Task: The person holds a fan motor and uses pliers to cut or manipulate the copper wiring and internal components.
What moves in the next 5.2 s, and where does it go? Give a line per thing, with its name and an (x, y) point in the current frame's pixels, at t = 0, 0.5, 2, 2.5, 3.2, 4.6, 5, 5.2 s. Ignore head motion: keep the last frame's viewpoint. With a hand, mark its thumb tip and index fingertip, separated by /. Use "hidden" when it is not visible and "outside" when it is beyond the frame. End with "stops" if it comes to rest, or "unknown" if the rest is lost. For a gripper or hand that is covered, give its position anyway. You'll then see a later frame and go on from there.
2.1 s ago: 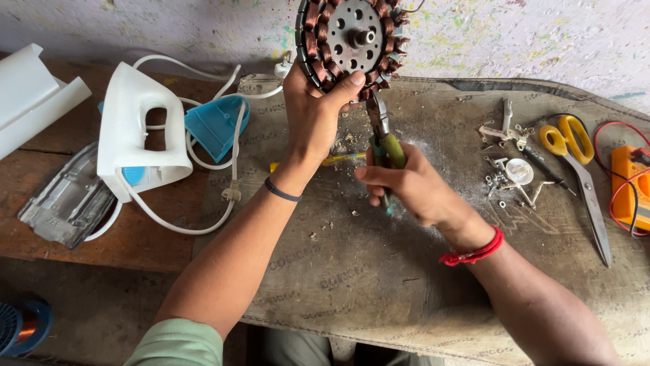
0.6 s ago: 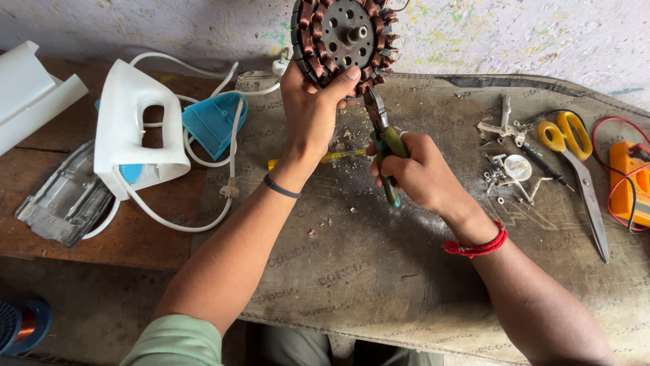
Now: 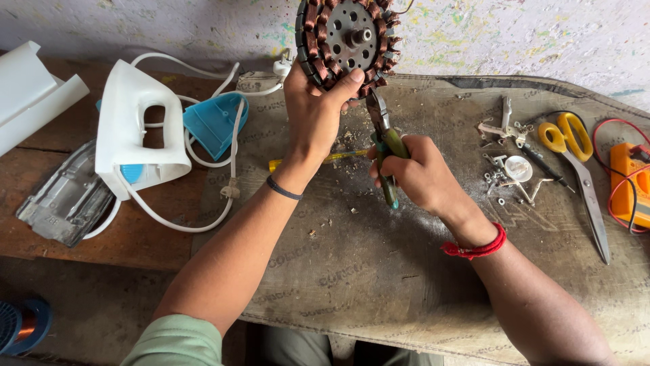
fan motor stator with copper coils: (347, 38) (350, 35) (334, 25) (335, 27) (340, 29) (347, 34) (344, 32) (341, 28)
green-handled cutting pliers: (386, 142) (389, 141) (387, 127) (388, 128) (386, 131) (390, 132) (388, 133) (394, 124)
left hand: (356, 72)/(337, 69) (358, 71)/(342, 66) (347, 65)/(337, 54) (349, 67)/(337, 54) (351, 69)/(341, 56) (359, 73)/(344, 56) (355, 70)/(340, 56) (355, 67)/(341, 51)
right hand: (386, 166)/(372, 162) (357, 162)/(379, 166) (398, 162)/(379, 131) (400, 161)/(384, 127) (360, 162)/(380, 164) (390, 162)/(378, 156) (365, 156)/(384, 159) (393, 134)/(403, 126)

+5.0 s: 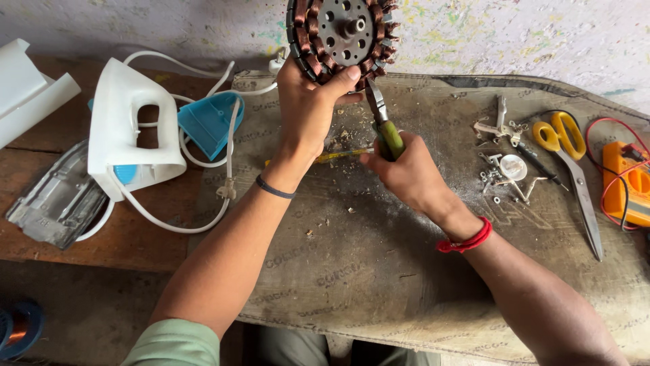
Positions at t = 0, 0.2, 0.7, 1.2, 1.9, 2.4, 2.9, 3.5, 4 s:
fan motor stator with copper coils: (342, 30) (340, 27) (343, 33) (348, 36) (348, 38) (347, 33) (343, 33) (351, 41) (351, 39)
right hand: (362, 155)/(381, 159) (390, 134)/(400, 126) (389, 163)/(371, 148) (395, 164)/(378, 154) (370, 168)/(381, 160) (367, 154)/(383, 158) (397, 155)/(383, 139) (397, 163)/(379, 150) (367, 156)/(383, 154)

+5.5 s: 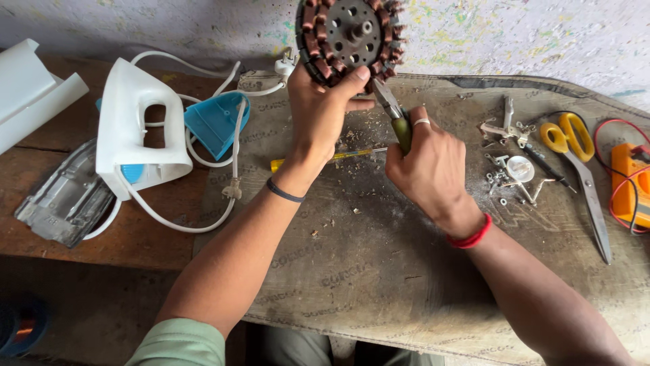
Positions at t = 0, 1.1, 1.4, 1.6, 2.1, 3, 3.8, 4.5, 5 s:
fan motor stator with copper coils: (349, 35) (349, 34) (356, 39) (367, 38) (358, 28) (361, 26) (367, 34) (355, 42) (349, 64)
green-handled cutting pliers: (399, 126) (395, 137) (399, 138) (406, 143) (408, 152) (391, 154) (398, 151) (391, 151) (379, 216)
left hand: (361, 71)/(351, 57) (359, 72)/(349, 55) (362, 78)/(353, 54) (365, 82)/(361, 58) (359, 71)/(358, 47) (362, 73)/(372, 51) (369, 80)/(370, 55) (363, 79)/(358, 63) (360, 88)/(359, 75)
right hand: (403, 136)/(410, 131) (402, 166)/(375, 140) (406, 164)/(385, 147) (421, 176)/(386, 155) (432, 188)/(378, 164) (415, 185)/(360, 163) (410, 177)/(370, 158) (392, 169)/(370, 151) (399, 240)/(374, 235)

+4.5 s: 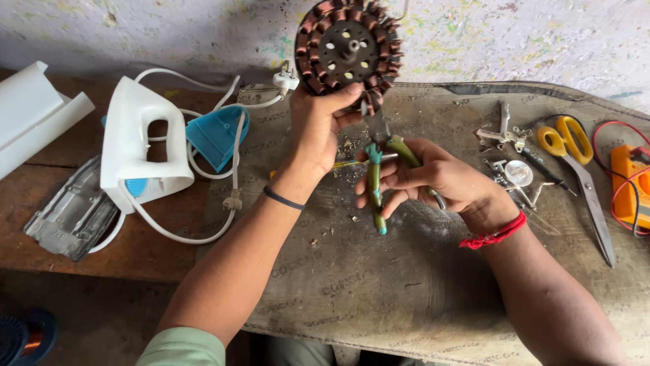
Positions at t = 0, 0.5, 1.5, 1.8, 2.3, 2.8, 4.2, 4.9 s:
fan motor stator with copper coils: (347, 54) (344, 74) (375, 93) (372, 96) (371, 99) (368, 106) (367, 107) (328, 65)
green-handled cutting pliers: (387, 157) (377, 220) (364, 229) (362, 231) (361, 231) (360, 232) (363, 199) (398, 145)
left hand: (357, 89)/(352, 73) (355, 97)/(354, 85) (375, 100)/(367, 106) (372, 106)/(359, 118) (368, 114)/(365, 118) (365, 130)/(359, 132) (364, 122)/(365, 121) (331, 71)/(336, 82)
right hand: (388, 174)/(366, 158) (398, 244)/(373, 240) (383, 252)/(362, 246) (380, 253)/(358, 247) (377, 253)/(355, 246) (375, 252)/(352, 245) (381, 228)/(346, 210) (410, 175)/(387, 129)

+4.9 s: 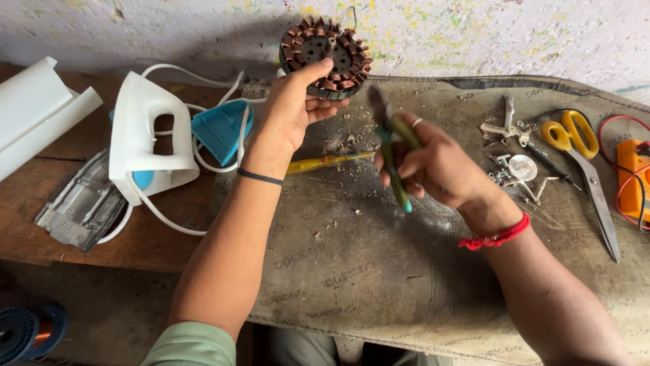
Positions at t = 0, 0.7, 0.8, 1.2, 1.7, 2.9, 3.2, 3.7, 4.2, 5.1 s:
fan motor stator with copper coils: (325, 59) (336, 66) (337, 66) (340, 70) (342, 39) (327, 36) (319, 35) (325, 38) (333, 42) (342, 44)
green-handled cutting pliers: (393, 137) (385, 147) (385, 148) (387, 151) (396, 130) (395, 129) (387, 137) (385, 134) (387, 135) (387, 142)
left hand: (328, 65)/(334, 76) (341, 70)/(342, 77) (344, 70)/(343, 79) (350, 79)/(349, 84) (350, 75)/(346, 63) (337, 62)/(342, 58) (331, 59)/(335, 52) (336, 63)/(337, 55) (342, 68)/(343, 61) (349, 71)/(349, 64)
right hand: (405, 167)/(383, 122) (397, 173)/(376, 126) (398, 173)/(376, 126) (401, 174)/(378, 134) (392, 156)/(390, 108) (395, 156)/(382, 131) (396, 163)/(374, 146) (397, 163)/(378, 149) (398, 165)/(381, 152) (355, 169)/(384, 169)

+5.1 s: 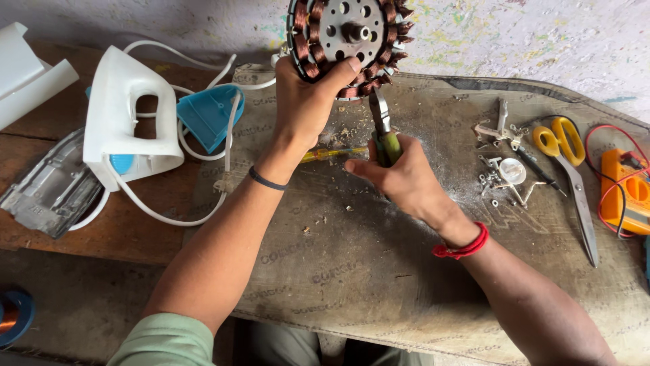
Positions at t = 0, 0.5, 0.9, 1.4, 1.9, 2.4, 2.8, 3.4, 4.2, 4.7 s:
left hand: (353, 63)/(353, 56) (346, 59)/(346, 58) (346, 62)/(346, 53) (350, 65)/(349, 68) (351, 68)/(351, 68) (349, 66)/(352, 70) (349, 65)/(353, 61) (346, 58)/(347, 49) (350, 65)/(348, 80) (350, 65)/(349, 76)
right hand: (350, 167)/(380, 168) (395, 151)/(386, 129) (395, 165)/(373, 146) (393, 166)/(373, 154) (389, 168)/(373, 166) (386, 163)/(379, 168) (351, 163)/(376, 168) (393, 158)/(378, 134) (397, 161)/(386, 158) (351, 166)/(377, 172)

